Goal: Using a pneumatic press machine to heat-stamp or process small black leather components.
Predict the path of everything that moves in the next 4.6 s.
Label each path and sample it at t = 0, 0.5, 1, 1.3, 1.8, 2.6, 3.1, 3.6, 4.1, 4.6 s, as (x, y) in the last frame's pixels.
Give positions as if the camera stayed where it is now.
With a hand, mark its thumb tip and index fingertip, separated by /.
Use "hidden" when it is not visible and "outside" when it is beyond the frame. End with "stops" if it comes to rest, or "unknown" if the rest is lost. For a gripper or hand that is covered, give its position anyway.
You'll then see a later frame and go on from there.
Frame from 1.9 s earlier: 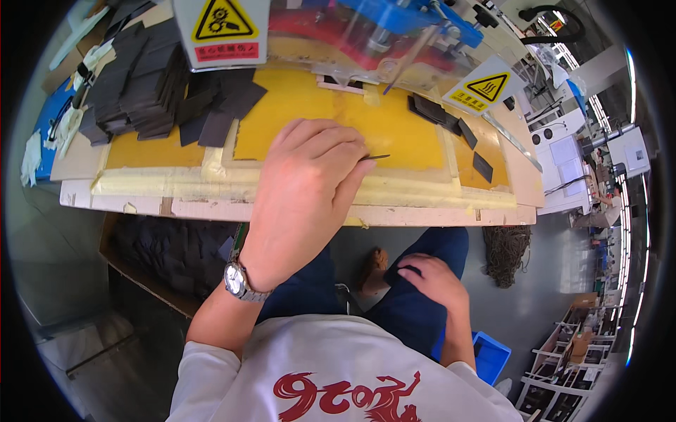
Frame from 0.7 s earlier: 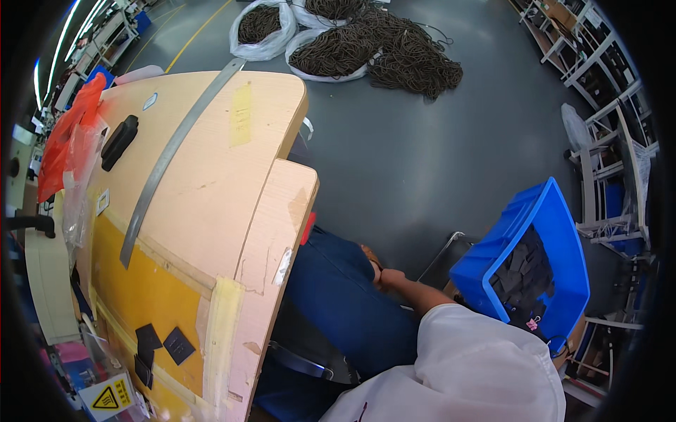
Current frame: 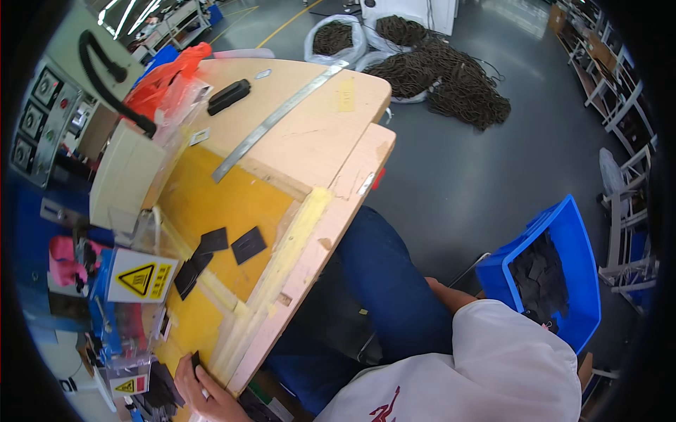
black leather rectangle: (165, 325) (165, 325) (165, 325) (165, 325) (165, 325) (165, 325) (165, 325) (170, 311) (169, 309) (189, 272)
left hand: (195, 368)/(187, 358) (194, 371)/(188, 362) (190, 364)/(176, 352) (198, 362)/(181, 349) (202, 369)/(186, 357) (210, 366)/(187, 358) stops
right hand: (411, 288)/(412, 288) (410, 268)/(409, 271) (388, 215)/(382, 216) (377, 237)/(376, 222) (240, 379)/(219, 368) (211, 357)/(205, 351) (209, 355)/(191, 342) (176, 295)/(184, 298) (176, 296)/(185, 299) (230, 348)/(205, 329)

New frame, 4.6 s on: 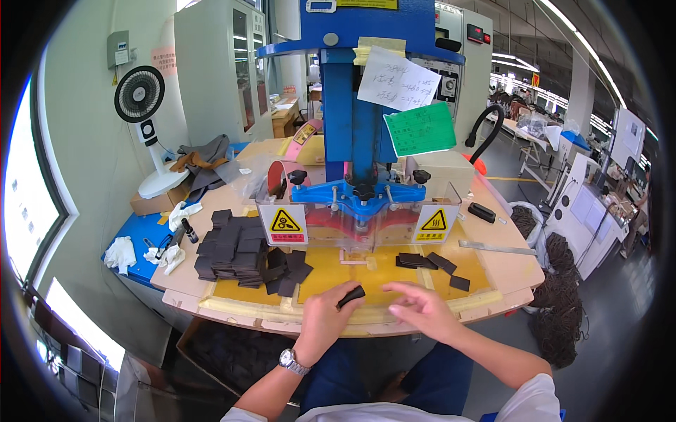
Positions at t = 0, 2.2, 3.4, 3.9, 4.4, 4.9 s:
black leather rectangle: (351, 296) (360, 254) (352, 259) (344, 260) (334, 256) (334, 256)
left hand: (361, 302)/(355, 285) (343, 267)/(349, 248) (338, 273)/(342, 252) (334, 276)/(338, 261) (358, 366)/(365, 356) (368, 389)/(372, 385)
right hand: (396, 309)/(389, 287) (367, 273)/(367, 258) (367, 277)/(368, 260) (364, 277)/(366, 264) (356, 379)/(348, 366) (376, 363)/(373, 357)

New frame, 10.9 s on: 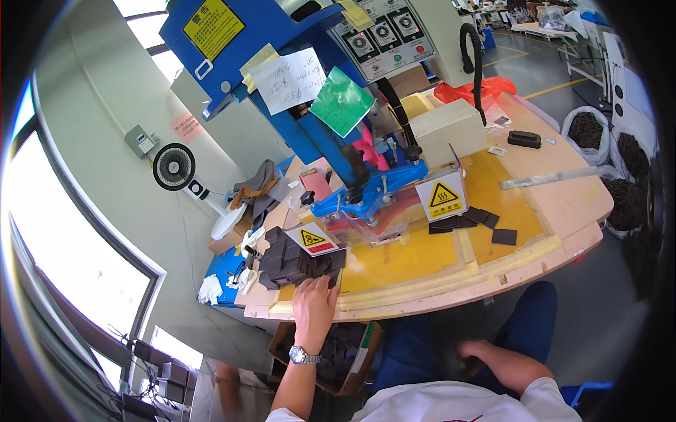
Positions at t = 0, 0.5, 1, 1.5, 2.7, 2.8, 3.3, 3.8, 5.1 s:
black leather rectangle: (333, 279) (339, 276) (335, 274) (373, 267) (384, 276) (384, 276) (387, 278) (388, 278) (381, 274)
left hand: (334, 289)/(329, 279) (346, 283)/(340, 272) (328, 278)/(327, 262) (369, 274)/(366, 260) (383, 282)/(380, 263) (383, 285)/(381, 266) (387, 288)/(383, 265) (390, 292)/(384, 269) (382, 284)/(373, 271)
right hand: (455, 360)/(457, 356) (456, 361)/(459, 357) (456, 361)/(458, 359) (461, 360)/(463, 359) (418, 275)/(413, 263) (403, 280)/(400, 263) (396, 282)/(393, 268) (399, 286)/(393, 269) (411, 259)/(411, 242)

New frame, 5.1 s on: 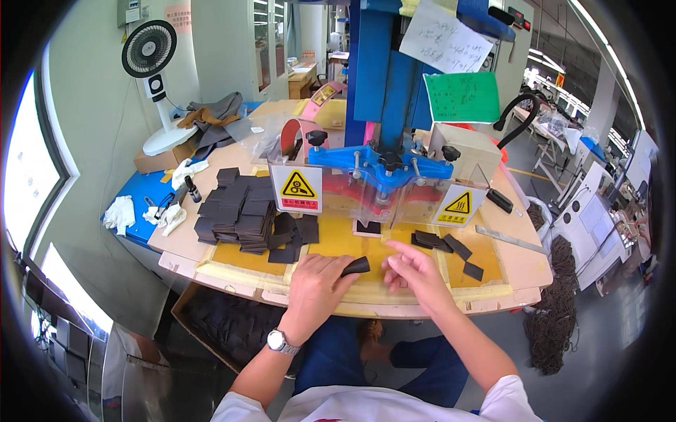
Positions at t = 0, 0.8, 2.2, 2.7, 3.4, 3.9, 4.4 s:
black leather rectangle: (369, 227) (369, 227) (425, 239) stops
black leather rectangle: (355, 267) (349, 267) (380, 232) (366, 227) stops
left hand: (353, 278)/(350, 262) (350, 279)/(346, 260) (354, 266)/(352, 245) (350, 250)/(351, 232) (352, 243)/(355, 224) (350, 247)/(361, 230) (351, 250)/(363, 231)
right hand: (393, 261)/(388, 244) (378, 229)/(379, 235) (385, 257)/(387, 234) (365, 254)/(374, 229) (371, 248)/(378, 220) (369, 244)/(379, 227) (376, 252)/(376, 235)

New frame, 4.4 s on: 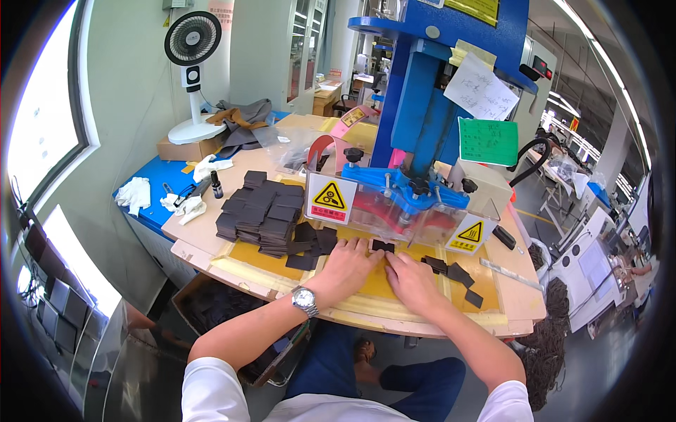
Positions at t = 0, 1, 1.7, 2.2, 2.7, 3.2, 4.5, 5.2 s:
left hand: (365, 266)/(378, 249) (374, 296)/(387, 282) (370, 387)/(370, 385) (378, 387)/(379, 387) (369, 384)/(374, 382) (285, 344)/(289, 340) (259, 339)/(254, 332) (266, 344)/(268, 343)
right hand: (388, 271)/(389, 255) (366, 370)/(361, 362) (375, 374)/(377, 372) (365, 397)/(364, 395) (347, 406)/(344, 397) (335, 403)/(340, 400) (344, 393)/(343, 393) (339, 396)/(337, 392)

